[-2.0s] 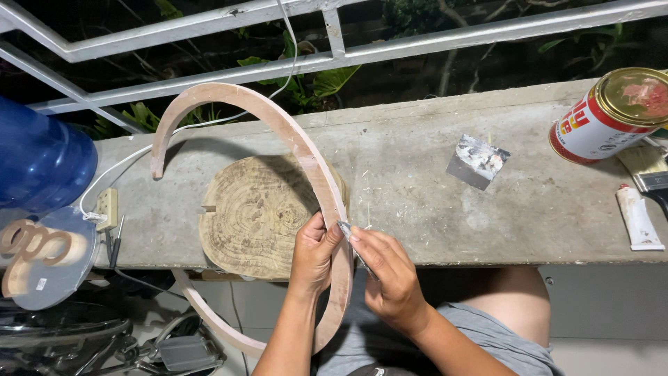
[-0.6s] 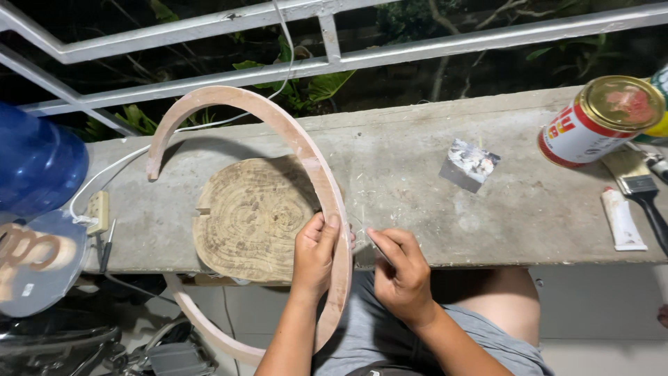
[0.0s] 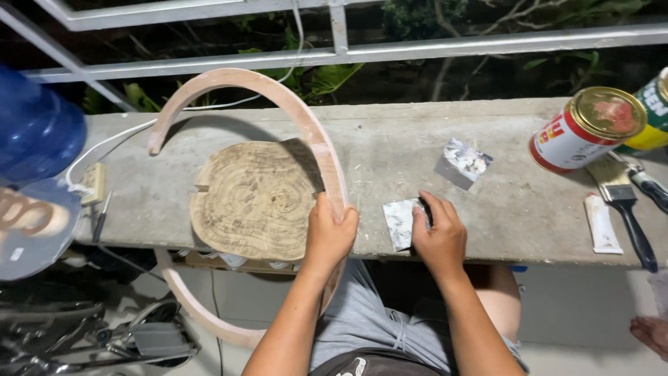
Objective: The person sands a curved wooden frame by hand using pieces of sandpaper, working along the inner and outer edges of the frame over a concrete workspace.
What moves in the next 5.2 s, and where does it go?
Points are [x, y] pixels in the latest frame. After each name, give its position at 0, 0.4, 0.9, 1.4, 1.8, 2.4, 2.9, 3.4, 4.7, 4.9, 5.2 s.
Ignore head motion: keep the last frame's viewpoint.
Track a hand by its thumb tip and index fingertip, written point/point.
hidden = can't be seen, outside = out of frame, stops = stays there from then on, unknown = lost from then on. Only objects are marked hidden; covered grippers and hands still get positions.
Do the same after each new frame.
curved C-shaped wooden frame: [337, 194] [334, 191] [335, 192] [333, 199] [336, 217] [342, 211] [343, 216] [329, 238] [367, 249] [362, 240] [369, 231]
putty-smeared square scraper sheet: [405, 223] [408, 220] [428, 203] stops
left hand: [349, 210]/[340, 210] [347, 198]/[339, 213] [349, 219]/[339, 213] [345, 235]/[343, 229] [353, 264]/[340, 247] [184, 332]/[153, 344] [195, 345]/[174, 350] outside [161, 265]/[146, 259] [161, 265]/[145, 257] [212, 244]/[201, 233]
right hand: [417, 209]/[421, 193] [419, 208]/[423, 192] [433, 195]/[449, 171] [344, 203]/[343, 181] [335, 218]/[329, 189] [340, 208]/[338, 188] [342, 212]/[337, 194] [321, 216]/[316, 189] [378, 249]/[382, 229] [380, 244]/[376, 221] [388, 233]/[377, 207]

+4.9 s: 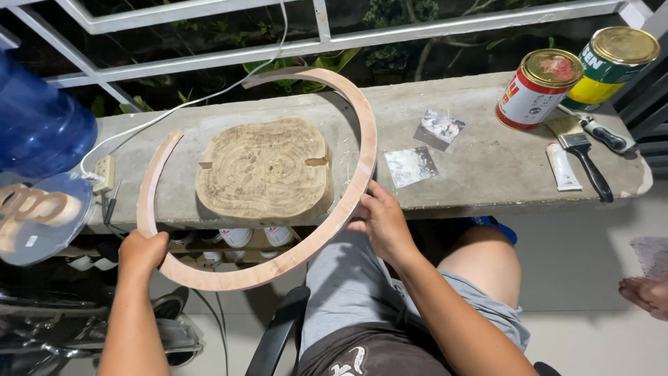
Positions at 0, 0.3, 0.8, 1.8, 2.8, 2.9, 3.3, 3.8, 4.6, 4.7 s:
curved C-shaped wooden frame: [348, 204] [352, 189] [356, 170] [356, 162] [359, 164] [360, 165] [360, 168] stops
putty-smeared square scraper sheet: [411, 166] [411, 166] [411, 166] [402, 166] [402, 166] [400, 168] [406, 167] [403, 181] [459, 177] [462, 176]
left hand: [165, 239]/[150, 236] [212, 204]/[202, 197] [339, 198]/[338, 199] [331, 188]/[346, 182] [341, 194]/[343, 186] [342, 195]/[345, 185] [344, 197]/[345, 189] [348, 201]/[347, 193] [343, 201]/[346, 192] [342, 203]/[346, 193]
right hand: [361, 195]/[356, 179] [368, 188]/[358, 170] [369, 174]/[368, 154] [389, 181]/[416, 144] [388, 183]/[411, 151] [392, 189]/[403, 164] [399, 230]/[408, 175] [390, 214]/[398, 162] [463, 173]/[475, 159] [473, 169]/[480, 158]

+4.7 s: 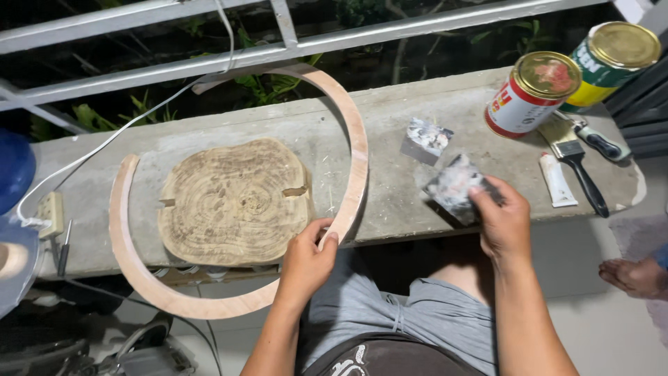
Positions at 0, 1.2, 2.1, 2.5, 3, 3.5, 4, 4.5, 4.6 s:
curved C-shaped wooden frame: [353, 200] [358, 193] [362, 202] [363, 201] [364, 201] [365, 203] [367, 204] [367, 205] [363, 214]
putty-smeared square scraper sheet: [459, 189] [373, 218] [409, 146] [367, 234] [357, 237] [356, 235] [361, 239] [377, 215] [384, 194]
left hand: [334, 237]/[336, 223] [334, 237]/[341, 221] [339, 244]/[343, 231] [341, 242]/[337, 239] [338, 248]/[337, 240] [338, 247]/[337, 243] [342, 252]/[337, 249] stops
right hand: [473, 188]/[480, 174] [381, 228]/[355, 211] [429, 170]/[412, 131] [373, 248]/[350, 227] [362, 252]/[342, 228] [362, 245]/[343, 224] [360, 251]/[346, 229] [390, 223]/[385, 186] [389, 196]/[393, 157]

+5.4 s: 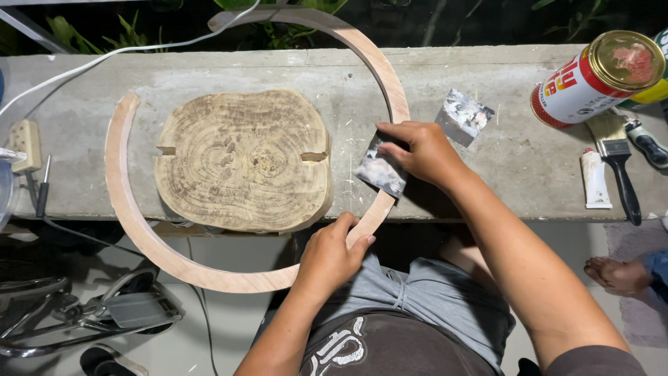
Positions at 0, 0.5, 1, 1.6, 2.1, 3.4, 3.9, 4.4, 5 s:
putty-smeared square scraper sheet: [384, 165] [387, 163] [398, 171] [391, 170] [390, 167] [390, 161] [388, 164] stops
left hand: [368, 239]/[358, 224] [369, 239]/[360, 224] [369, 239]/[361, 224] [368, 240]/[359, 227] [394, 226]/[364, 173] [393, 217]/[366, 160] [390, 217]/[363, 167] stops
right hand: [381, 146]/[374, 125] [381, 144]/[373, 123] [392, 153]/[383, 137] [390, 152]/[381, 132] [393, 157]/[387, 124] [383, 167]/[409, 130] [382, 171]/[401, 132] stops

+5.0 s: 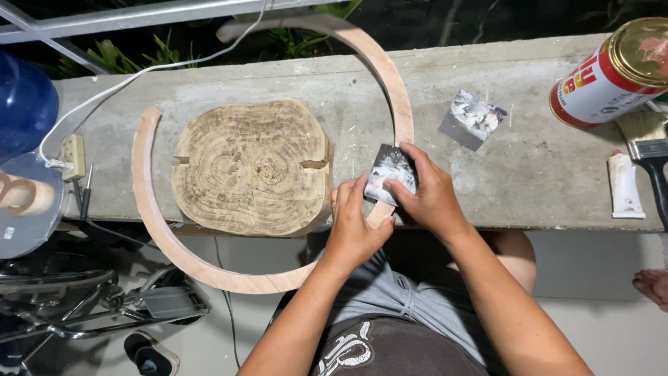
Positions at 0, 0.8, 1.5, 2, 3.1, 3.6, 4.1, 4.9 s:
curved C-shaped wooden frame: [385, 207] [401, 177] [408, 189] [411, 180] [403, 193] [404, 193] [401, 202] [395, 197]
putty-smeared square scraper sheet: [391, 175] [452, 164] [476, 169] [488, 166] [434, 132] [419, 142] [409, 167] [439, 155]
left hand: [389, 225]/[367, 176] [389, 220]/[381, 204] [407, 122]/[433, 32] [417, 216]/[393, 174] [392, 239]/[382, 205] [394, 240]/[383, 206] [393, 239]/[384, 206] [352, 251]/[356, 245]
right hand: [387, 183]/[401, 144] [458, 164]/[481, 131] [482, 173]/[504, 143] [491, 171]/[523, 146] [438, 138]/[443, 92] [429, 148]/[426, 102] [414, 169]/[410, 129] [444, 157]/[460, 122]

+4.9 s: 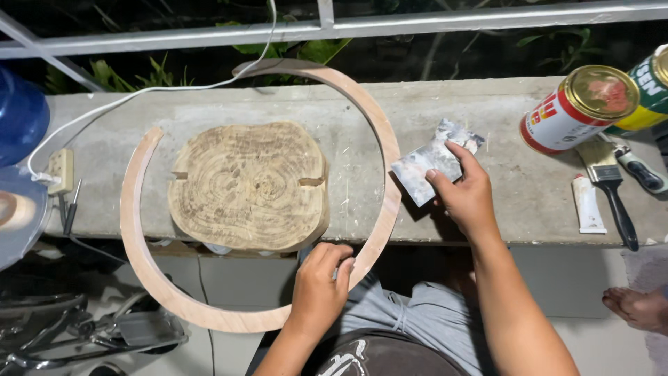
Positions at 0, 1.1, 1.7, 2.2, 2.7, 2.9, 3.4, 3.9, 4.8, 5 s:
curved C-shaped wooden frame: [390, 206] [388, 218] [380, 240] [383, 245] [382, 249] [390, 240] [397, 213] [397, 208] [395, 215] [395, 208]
putty-smeared square scraper sheet: [426, 172] [397, 183] [396, 213] [393, 217] [392, 226] [403, 213] [441, 200] [399, 223] [417, 184] [469, 151]
left hand: [348, 260]/[351, 254] [369, 280]/[353, 276] [371, 278]/[355, 273] [372, 279]/[354, 278] [372, 278]/[355, 278] [374, 279]/[356, 281] [385, 271]/[360, 256] [332, 255]/[337, 240] [358, 255]/[353, 240] [369, 257]/[363, 241]
right hand: [431, 173]/[444, 143] [403, 178]/[395, 150] [399, 206]/[388, 181] [401, 216]/[385, 187] [400, 227]/[399, 192] [415, 216]/[414, 182] [449, 206]/[467, 173] [417, 227]/[413, 203] [433, 190]/[433, 165] [471, 160]/[487, 150]

